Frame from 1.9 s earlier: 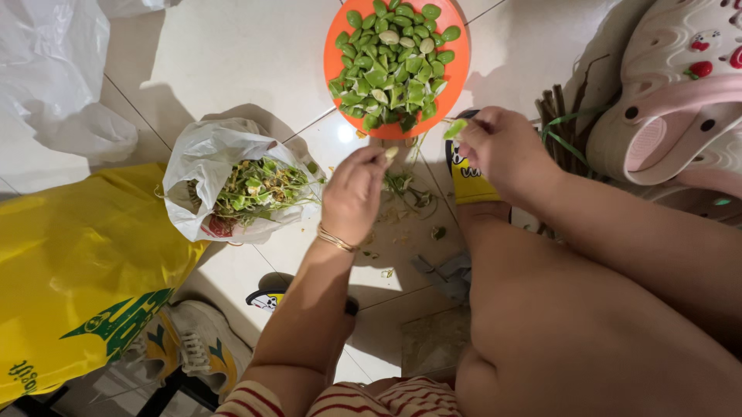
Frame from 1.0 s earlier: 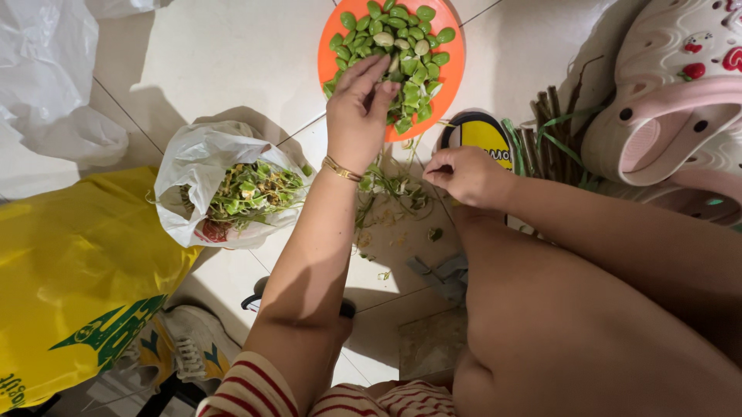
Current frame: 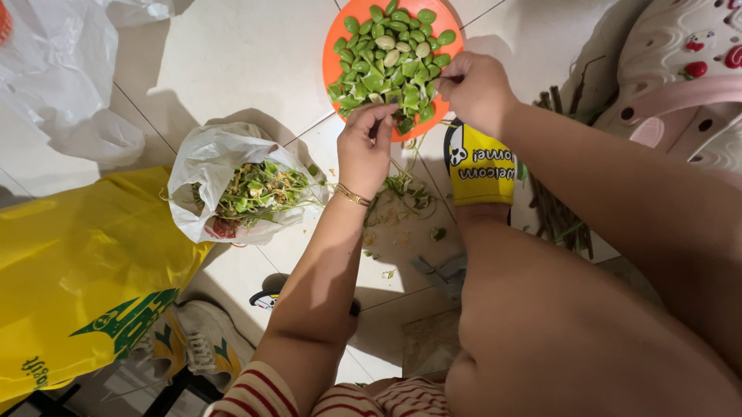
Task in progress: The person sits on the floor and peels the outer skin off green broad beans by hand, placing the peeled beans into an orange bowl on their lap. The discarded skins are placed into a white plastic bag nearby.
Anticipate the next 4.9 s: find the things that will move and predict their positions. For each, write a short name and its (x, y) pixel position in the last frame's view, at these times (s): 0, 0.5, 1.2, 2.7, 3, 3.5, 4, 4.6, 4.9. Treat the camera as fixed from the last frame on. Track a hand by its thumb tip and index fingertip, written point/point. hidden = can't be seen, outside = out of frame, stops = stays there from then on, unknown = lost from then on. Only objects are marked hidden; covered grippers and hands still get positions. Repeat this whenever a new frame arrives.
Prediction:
green broad bean: (434, 87) (434, 86) (439, 130) (408, 144) (411, 153) (427, 157) (434, 162) (435, 156) (438, 157)
left hand: (391, 116)/(394, 106) (416, 104)/(420, 92) (442, 139)/(435, 128) (387, 128)/(404, 158) (392, 140)/(418, 171) (420, 157)/(419, 156) (423, 160)/(421, 162) (442, 175)/(426, 149) (432, 170)/(435, 156)
right hand: (436, 84)/(441, 81) (454, 79)/(452, 82) (447, 122)/(462, 143) (429, 161)/(428, 178) (427, 161)/(429, 160) (440, 155)/(439, 159) (448, 153)/(444, 166) (445, 154)/(452, 155) (446, 164)/(449, 175)

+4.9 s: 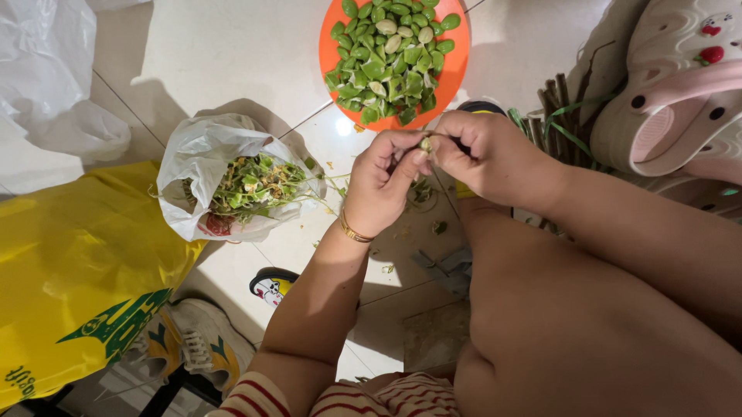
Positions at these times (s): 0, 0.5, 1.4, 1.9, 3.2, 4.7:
green broad bean: (427, 144) (407, 145) (413, 144) (423, 152) (407, 141) (421, 154)
left hand: (421, 157)/(423, 144) (399, 152)/(407, 131) (405, 156)/(407, 142) (416, 161)/(413, 156) (398, 149)/(397, 133) (417, 167)/(412, 148)
right hand: (434, 149)/(438, 160) (436, 178)/(437, 164) (425, 154)/(427, 136) (437, 165)/(444, 159) (425, 173)/(427, 165) (461, 97)/(465, 104)

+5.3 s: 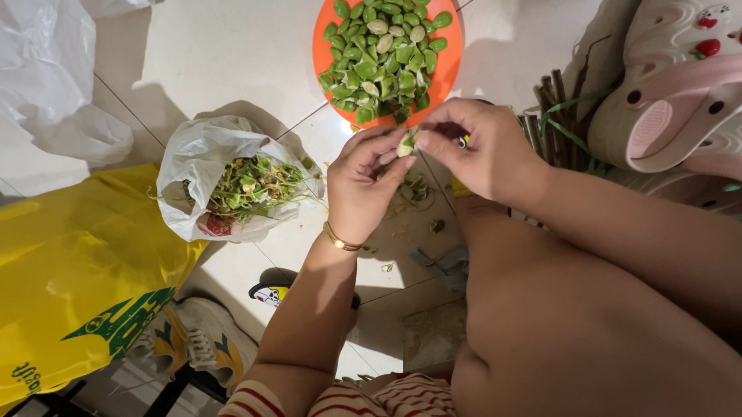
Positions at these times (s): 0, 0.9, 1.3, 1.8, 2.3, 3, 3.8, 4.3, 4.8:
green broad bean: (406, 145) (412, 133) (420, 143) (387, 133) (380, 48) (396, 47) hidden hidden hidden
green broad bean: hidden hidden hidden hidden hidden hidden (430, 150) (413, 246) (354, 253)
left hand: (408, 159)/(401, 134) (409, 149)/(407, 122) (412, 143)/(407, 137) (379, 130)/(382, 123) (361, 72)/(361, 39) (334, 232)/(340, 223) (381, 231)/(392, 223) (401, 274)/(403, 234) (360, 260)/(357, 248)
right hand: (424, 141)/(427, 128) (429, 139)/(424, 118) (425, 152)/(421, 137) (458, 124)/(449, 121) (425, 167)/(412, 166) (440, 109)/(439, 99) (431, 155)/(433, 145) (424, 242)/(416, 224) (479, 169)/(477, 183)

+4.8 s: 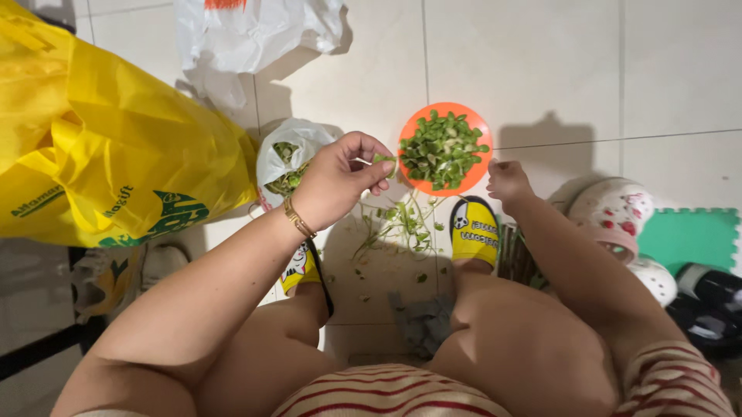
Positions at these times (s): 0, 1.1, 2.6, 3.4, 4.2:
orange plate of beans: (445, 149) (453, 161) (413, 339) (392, 394) (392, 394)
green broad bean: (384, 161) (374, 195) (359, 363) (382, 413) outside
left hand: (388, 166)/(387, 158) (377, 201)/(379, 191) (356, 373)/(354, 349) outside outside
right hand: (484, 155)/(481, 170) (489, 178)/(481, 163) (482, 347)/(471, 331) (403, 382)/(411, 394) outside

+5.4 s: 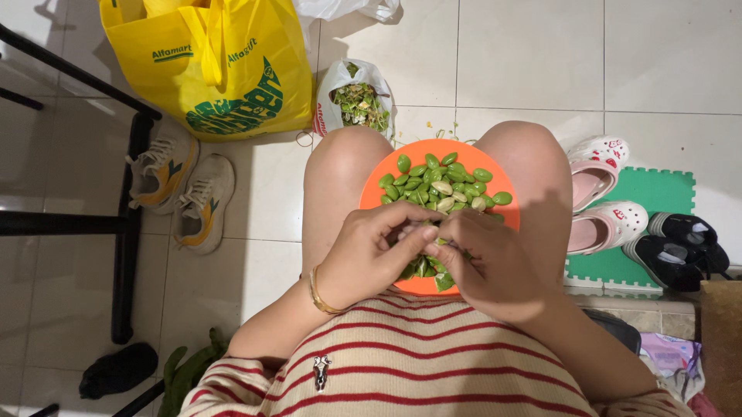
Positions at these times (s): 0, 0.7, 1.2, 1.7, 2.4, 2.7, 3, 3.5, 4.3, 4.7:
green broad bean: (438, 236) (427, 228) (412, 215) (405, 197) (413, 195) (416, 199) (422, 206) (428, 221) (422, 206) (423, 200)
left hand: (430, 232)/(435, 219) (412, 229)/(426, 220) (395, 214)/(409, 201) (395, 196)/(406, 179) (415, 208)/(418, 175) (419, 217)/(423, 182) (420, 219)/(420, 182) (422, 215)/(427, 214) (431, 223)/(419, 193) (420, 215)/(432, 189)
right hand: (431, 247)/(437, 242) (455, 227)/(460, 214) (474, 210)/(471, 199) (495, 135)/(492, 130) (433, 199)/(434, 211) (429, 197)/(438, 219) (435, 202)/(441, 214) (443, 210)/(441, 222) (438, 206)/(439, 209) (446, 204)/(445, 207)

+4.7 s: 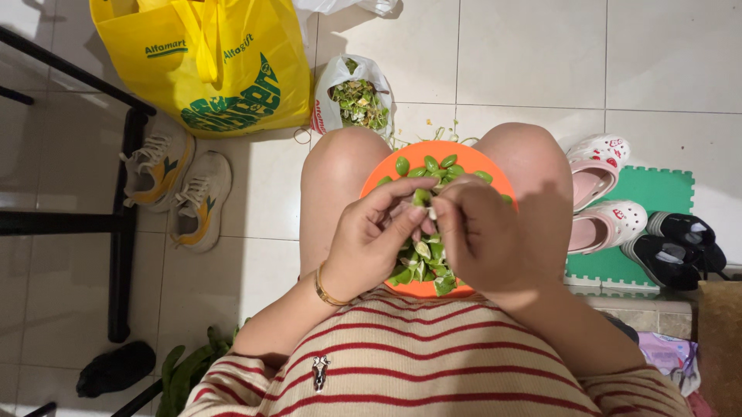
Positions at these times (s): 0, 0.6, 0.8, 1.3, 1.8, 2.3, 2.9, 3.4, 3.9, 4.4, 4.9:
green broad bean: (422, 199) (411, 198) (411, 199) (419, 202) (420, 208) (426, 214) (423, 205) (426, 216) (432, 242) (442, 198) (444, 199)
left hand: (419, 214)/(430, 188) (406, 212)/(417, 177) (407, 214)/(418, 180) (408, 212)/(419, 191) (414, 220)/(421, 205) (411, 225)/(425, 207) (420, 220)/(422, 201) (410, 217)/(421, 205) (417, 234)/(426, 219) (430, 231)/(442, 215) (414, 240)/(408, 217)
right hand: (445, 203)/(444, 206) (485, 138)/(483, 120) (482, 137)/(475, 122) (428, 219)/(422, 188) (427, 215)/(428, 195) (454, 202)/(444, 198) (442, 210)/(439, 192) (449, 214)/(444, 206) (471, 193)/(474, 188) (513, 143)/(509, 131) (489, 133)/(484, 118)

